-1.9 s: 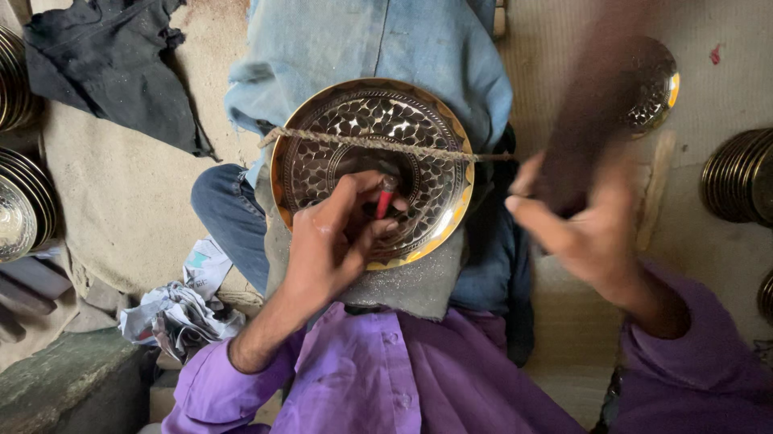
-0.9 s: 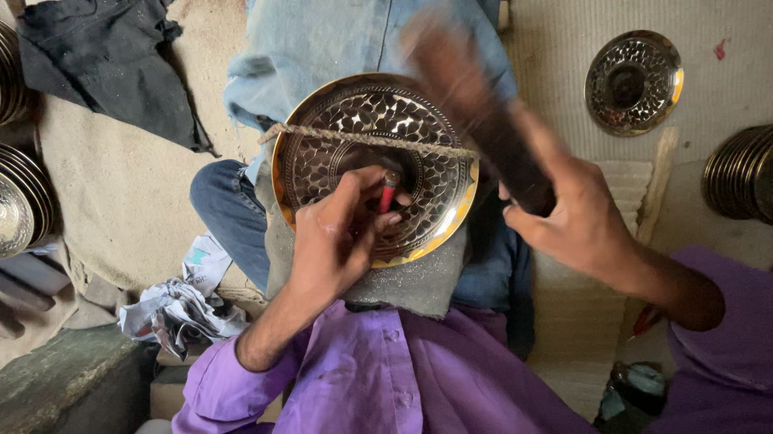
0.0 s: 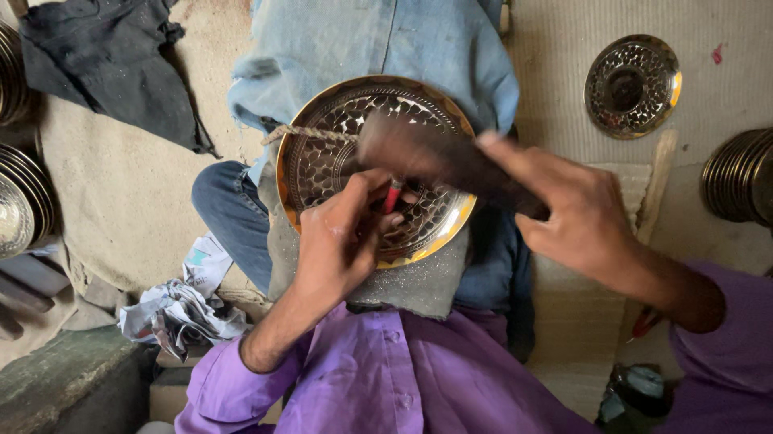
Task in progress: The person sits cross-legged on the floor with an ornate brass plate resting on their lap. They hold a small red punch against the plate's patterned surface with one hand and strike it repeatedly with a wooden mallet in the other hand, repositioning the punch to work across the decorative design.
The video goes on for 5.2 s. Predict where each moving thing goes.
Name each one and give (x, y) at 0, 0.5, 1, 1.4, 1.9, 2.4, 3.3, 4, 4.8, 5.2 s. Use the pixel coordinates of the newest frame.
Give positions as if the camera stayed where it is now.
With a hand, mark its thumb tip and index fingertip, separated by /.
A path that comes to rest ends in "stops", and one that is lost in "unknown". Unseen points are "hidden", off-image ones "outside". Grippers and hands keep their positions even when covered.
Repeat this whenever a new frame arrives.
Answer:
small red punch: (391, 199) (393, 200) (391, 202) (420, 224) (419, 219) (416, 216) (416, 216) (412, 219) (399, 194) (441, 219)
dark wooden mallet: (449, 163) (495, 119) (547, 150) (561, 183) (502, 182) (476, 184) (546, 154) (477, 193) (577, 176) (569, 270)
left hand: (391, 215)/(389, 178) (392, 216)/(390, 176) (396, 220)/(397, 176) (414, 244)/(432, 200) (416, 243)/(430, 198) (405, 235)/(429, 194) (407, 235)/(424, 194) (408, 237)/(419, 195) (408, 217)/(402, 168) (436, 235)/(468, 193)
right hand: (511, 213)/(492, 140) (515, 215)/(504, 125) (503, 222)/(558, 155) (504, 241)/(541, 214) (521, 251)/(542, 181) (525, 239)/(539, 174) (521, 238)/(536, 178) (518, 243)/(532, 179) (511, 235)/(546, 216) (497, 292)/(534, 281)

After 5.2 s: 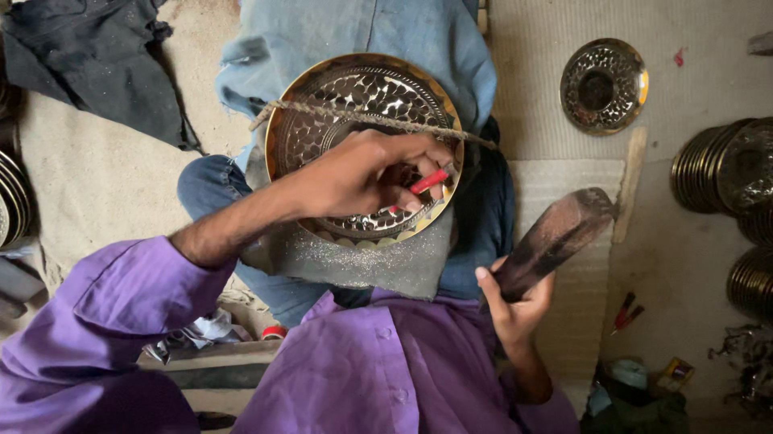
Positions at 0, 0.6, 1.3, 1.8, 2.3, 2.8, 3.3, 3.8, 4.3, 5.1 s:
small red punch: (425, 184) (389, 161) (386, 168) (392, 165) (394, 162) (396, 161) (398, 163) (398, 161) (396, 159) (416, 162)
dark wooden mallet: (550, 245) (541, 152) (408, 103) (366, 52) (410, 69) (408, 98) (420, 98) (415, 61) (414, 21) (461, 113)
left hand: (421, 202)/(450, 158) (410, 178)/(378, 142) (403, 174)/(371, 154) (405, 172)/(380, 155) (409, 171)/(380, 144) (408, 170)/(384, 146) (410, 170)/(388, 148) (408, 168)/(390, 144) (404, 166)/(384, 140) (425, 176)/(411, 138)
right hand: (482, 270)/(516, 257) (515, 219)/(549, 173) (484, 144)/(446, 56) (482, 110)/outside (502, 106)/(417, 29) (554, 114)/(451, 91) (534, 119)/(447, 43) (528, 130)/(448, 59) (505, 103)/outside (547, 146)/(503, 75)

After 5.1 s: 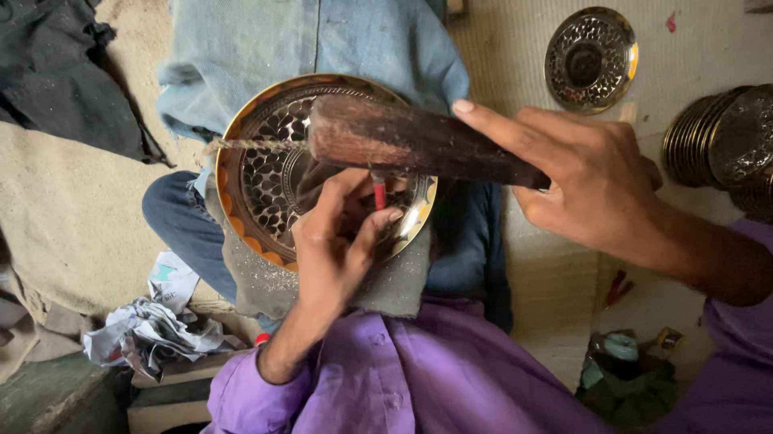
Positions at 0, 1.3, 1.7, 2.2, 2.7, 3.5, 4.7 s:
small red punch: (379, 195) (384, 199) (384, 200) (382, 202) (378, 202) (372, 206) (390, 219)
dark wooden mallet: (423, 142) (440, 145) (441, 148) (473, 98) (438, 146) (517, 175) (513, 133)
left hand: (390, 208)/(370, 171) (393, 211)/(385, 179) (393, 215)/(385, 177) (390, 216)/(380, 176) (387, 215)/(376, 173) (385, 227)/(369, 176) (393, 239)/(394, 195)
right hand: (520, 170)/(463, 104) (523, 185)/(472, 106) (528, 188)/(490, 105) (532, 192)/(485, 113) (526, 179)/(480, 111) (452, 215)/(483, 186) (522, 220)/(550, 115)

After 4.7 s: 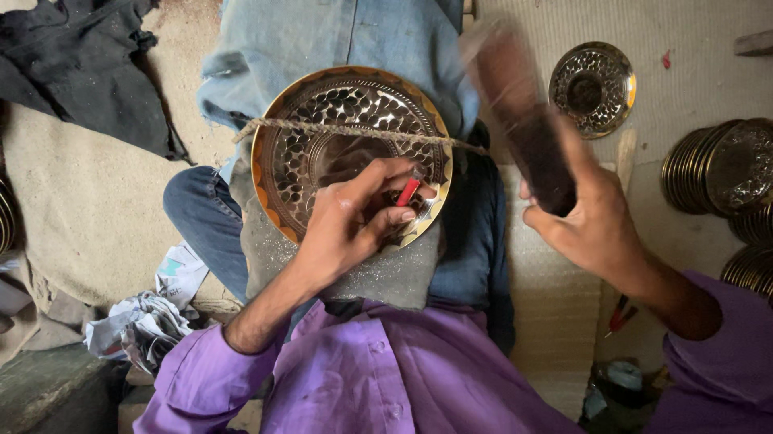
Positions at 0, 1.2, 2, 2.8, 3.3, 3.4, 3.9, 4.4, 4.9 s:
small red punch: (407, 193) (400, 193) (381, 176) (402, 212) (401, 215) (401, 215) (398, 215) stops
dark wooden mallet: (522, 121) (519, 117) (477, 142) (579, 179) (505, 166) (488, 185) (507, 179) (501, 182) (507, 175)
left hand: (408, 213)/(413, 169) (399, 212)/(405, 172) (394, 196)/(387, 149) (398, 235)/(413, 185) (400, 236)/(417, 186) (398, 236)/(416, 187) (395, 236)/(416, 187) (390, 234)/(412, 188) (385, 231)/(413, 188)
right hand: (528, 205)/(556, 101) (525, 201)/(546, 99) (515, 208)/(513, 129) (512, 244)/(542, 222) (498, 236)/(525, 163) (507, 236)/(509, 187) (506, 241)/(530, 162) (522, 235)/(524, 183) (516, 237)/(536, 161)

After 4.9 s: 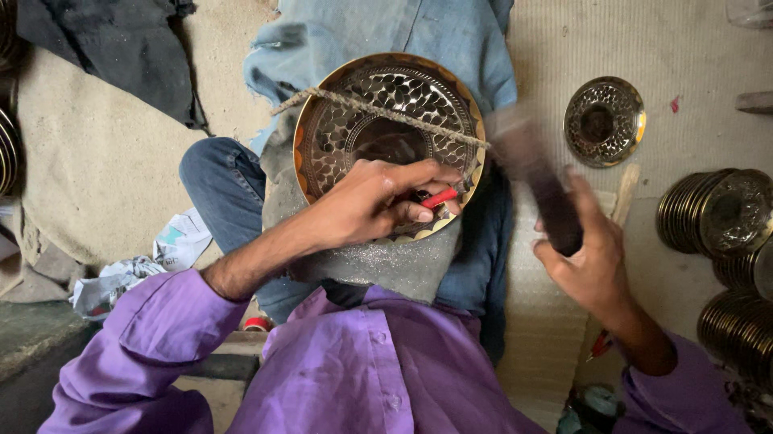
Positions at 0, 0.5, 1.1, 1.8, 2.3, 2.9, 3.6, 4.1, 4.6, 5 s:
small red punch: (437, 198) (437, 191) (420, 180) (429, 205) (428, 205) (427, 206) (425, 205) (427, 196) (423, 178) (424, 221)
dark wooden mallet: (537, 181) (596, 168) (557, 228) (631, 248) (490, 195) (487, 193) (524, 185) (577, 184) (540, 209) (535, 261)
left hand: (425, 214)/(461, 175) (427, 208)/(455, 167) (415, 206)/(429, 157) (427, 228)/(455, 182) (425, 227)/(455, 183) (423, 228)/(452, 185) (420, 222)/(451, 180) (427, 220)/(453, 173) (422, 202)/(452, 157) (407, 240)/(462, 216)
right hand: (538, 241)/(568, 170) (545, 231)/(591, 170) (481, 237)/(520, 218) (531, 248)/(582, 238) (505, 244)/(547, 193) (506, 239)/(547, 182) (512, 242)/(542, 183) (526, 231)/(579, 181) (488, 248)/(537, 208) (473, 272)/(517, 253)

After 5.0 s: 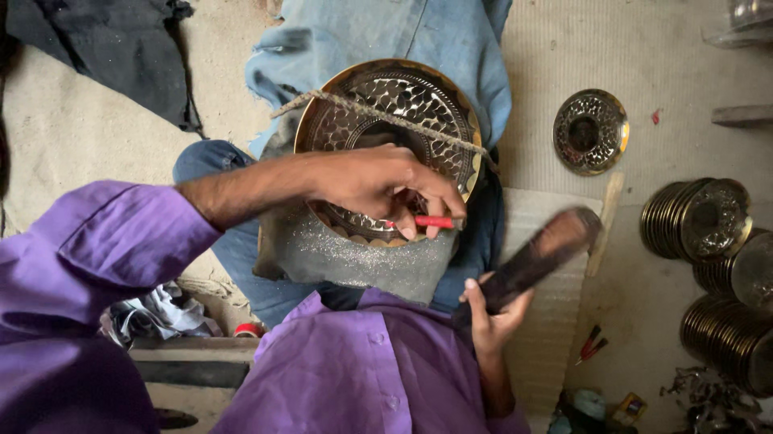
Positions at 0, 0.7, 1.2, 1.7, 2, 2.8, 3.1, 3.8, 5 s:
small red punch: (428, 222) (425, 229) (423, 229) (421, 228) (423, 230) (426, 223) (427, 222) (414, 233) (410, 233)
dark wooden mallet: (531, 263) (491, 253) (542, 259) (484, 246) (541, 261) (528, 258) (491, 243) (552, 327) (475, 271)
left hand: (411, 240)/(464, 216) (407, 248)/(457, 227) (407, 247)/(457, 231) (405, 247)/(457, 232) (404, 245)/(455, 233) (408, 244)/(458, 223) (412, 242)/(456, 222) (391, 245)/(444, 246) (385, 242)/(428, 248)
right hand: (471, 274)/(513, 255) (488, 286)/(521, 273) (483, 277)/(524, 259) (486, 279)/(526, 258) (492, 276)/(538, 253) (493, 275)/(532, 262) (487, 280)/(516, 255) (485, 291)/(514, 296) (479, 279)/(488, 270)

